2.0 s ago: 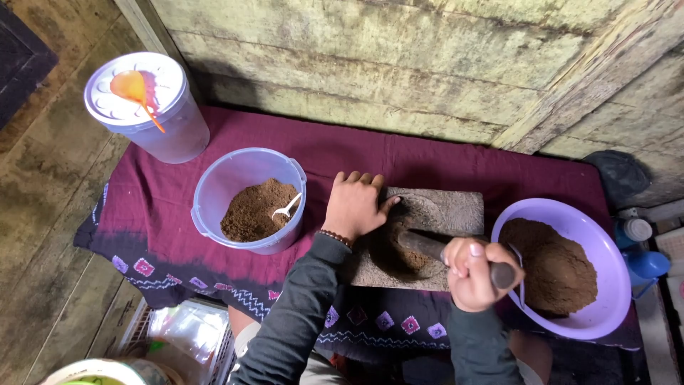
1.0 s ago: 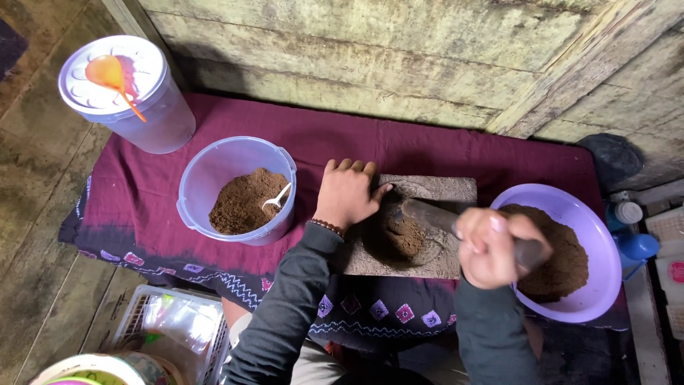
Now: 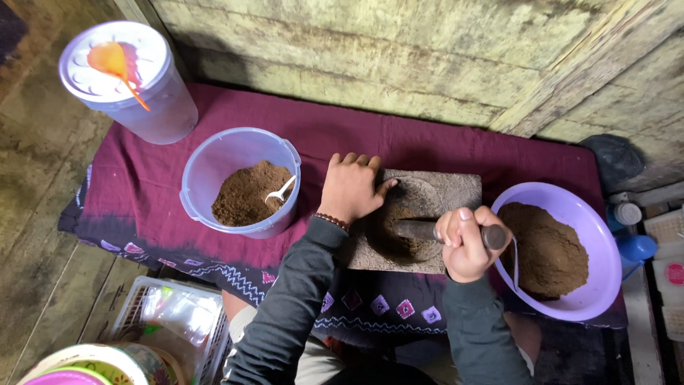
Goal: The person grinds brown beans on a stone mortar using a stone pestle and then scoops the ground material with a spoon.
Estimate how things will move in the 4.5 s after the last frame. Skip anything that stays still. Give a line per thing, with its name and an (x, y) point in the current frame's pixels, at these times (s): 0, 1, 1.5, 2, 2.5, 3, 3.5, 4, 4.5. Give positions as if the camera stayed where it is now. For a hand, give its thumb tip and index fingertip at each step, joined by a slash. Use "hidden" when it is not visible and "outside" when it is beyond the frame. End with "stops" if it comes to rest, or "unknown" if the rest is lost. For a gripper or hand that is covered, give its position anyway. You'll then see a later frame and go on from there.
dark stone pestle: (440, 232) (446, 249) (452, 238) (502, 258) (471, 255) (441, 229) (456, 245) (437, 232) (463, 245)
right hand: (462, 213)/(463, 240) (467, 243)/(472, 271) (467, 224)/(464, 253) (511, 263)/(522, 290) (474, 248)/(492, 276) (449, 215)/(454, 245) (480, 258)/(482, 288) (449, 229)/(457, 259) (492, 264)/(492, 289)

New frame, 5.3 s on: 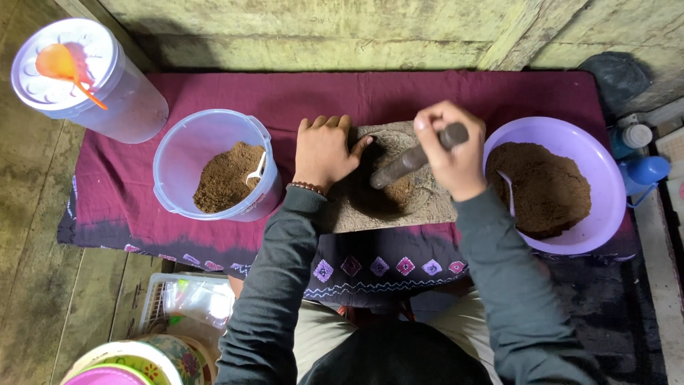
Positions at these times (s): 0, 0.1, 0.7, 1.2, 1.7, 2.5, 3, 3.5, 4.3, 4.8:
dark stone pestle: (417, 157) (419, 146) (434, 137) (435, 133) (378, 156) (344, 200) (351, 227) (376, 237) (388, 231) (373, 221)
left hand: (370, 140)/(345, 132) (370, 140)/(346, 130) (382, 143)/(358, 131) (464, 136)/(450, 117) (412, 130)/(397, 133) (355, 167)/(352, 198) (375, 207)/(367, 238) (391, 221)/(382, 255) (402, 222)/(384, 256) (391, 203)/(383, 230)
right hand: (422, 117)/(418, 132) (429, 97)/(428, 110) (513, 81)/(442, 79) (447, 103)/(434, 104) (426, 112)/(427, 113) (398, 167)/(412, 151) (390, 170)/(418, 158) (394, 166)/(417, 160) (397, 165)/(420, 162) (396, 173)/(419, 160)

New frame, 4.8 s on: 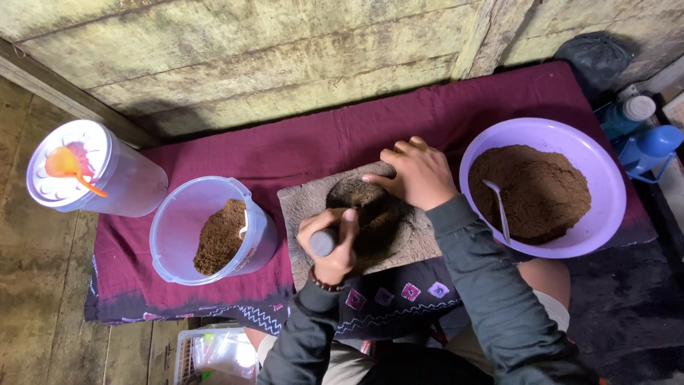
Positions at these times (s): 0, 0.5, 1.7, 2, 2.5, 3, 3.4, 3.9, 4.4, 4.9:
dark stone pestle: (341, 227) (358, 245) (360, 219) (355, 230) (363, 237) (359, 245) (365, 232) (382, 232) (369, 234) (364, 234)
left hand: (352, 208)/(353, 233) (375, 233)/(365, 261) (370, 203)/(369, 228) (363, 210)/(365, 237) (378, 223)/(372, 250) (363, 235)/(359, 268) (374, 219)/(369, 244) (397, 224)/(381, 248) (373, 222)/(369, 254) (368, 219)/(365, 246)

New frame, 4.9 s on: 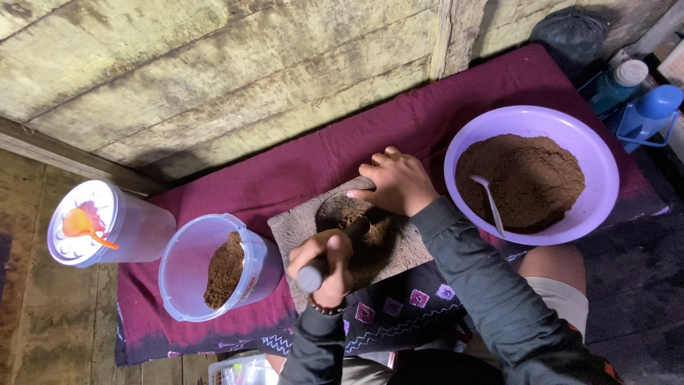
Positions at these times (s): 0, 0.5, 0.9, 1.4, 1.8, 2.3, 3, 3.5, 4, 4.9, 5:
dark stone pestle: (336, 249) (332, 236) (312, 263) (324, 257) (343, 261) (339, 267) (351, 237) (334, 264) (346, 261) (352, 257) (364, 250)
left hand: (337, 234)/(340, 260) (338, 217)/(342, 240) (303, 253)/(308, 277) (331, 244)/(324, 274) (353, 249)/(349, 276) (347, 251)/(348, 279) (362, 220)/(354, 244) (335, 253)/(333, 286) (348, 248)/(357, 258) (364, 239)/(361, 260) (377, 238)/(372, 263)

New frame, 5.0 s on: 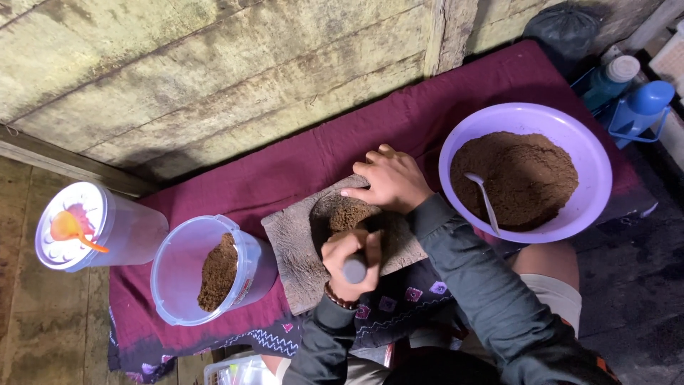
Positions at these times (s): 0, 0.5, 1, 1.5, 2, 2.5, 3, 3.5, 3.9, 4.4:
dark stone pestle: (359, 246) (316, 252) (316, 257) (332, 248) (334, 243) (309, 256) (321, 251) (337, 237) (335, 253) (338, 250)
left hand: (372, 233)/(368, 258) (323, 243)/(310, 273) (320, 240)/(324, 267) (343, 235)/(344, 256) (342, 227)/(341, 250) (298, 244)/(305, 276) (319, 242)/(320, 265) (341, 219)/(342, 245) (322, 246)/(329, 275) (344, 235)/(342, 261)

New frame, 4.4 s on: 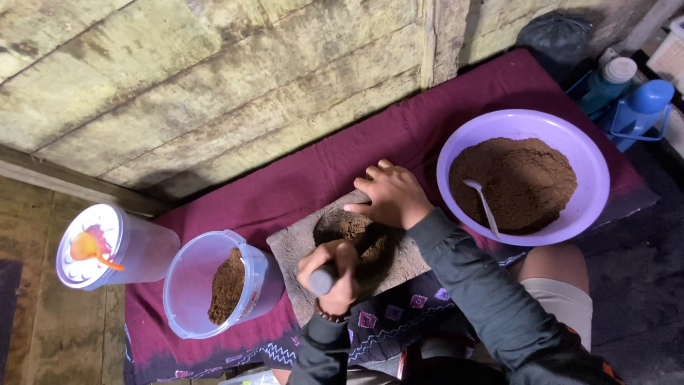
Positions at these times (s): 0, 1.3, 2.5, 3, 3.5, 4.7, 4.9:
dark stone pestle: (341, 260) (328, 249) (314, 270) (315, 264) (313, 264) (324, 272) (325, 269)
left hand: (346, 244)/(345, 270) (332, 227)/(334, 253) (315, 259)/(315, 286) (327, 246)/(318, 275) (328, 249)/(320, 275) (344, 260)/(330, 284) (347, 258)/(335, 281)

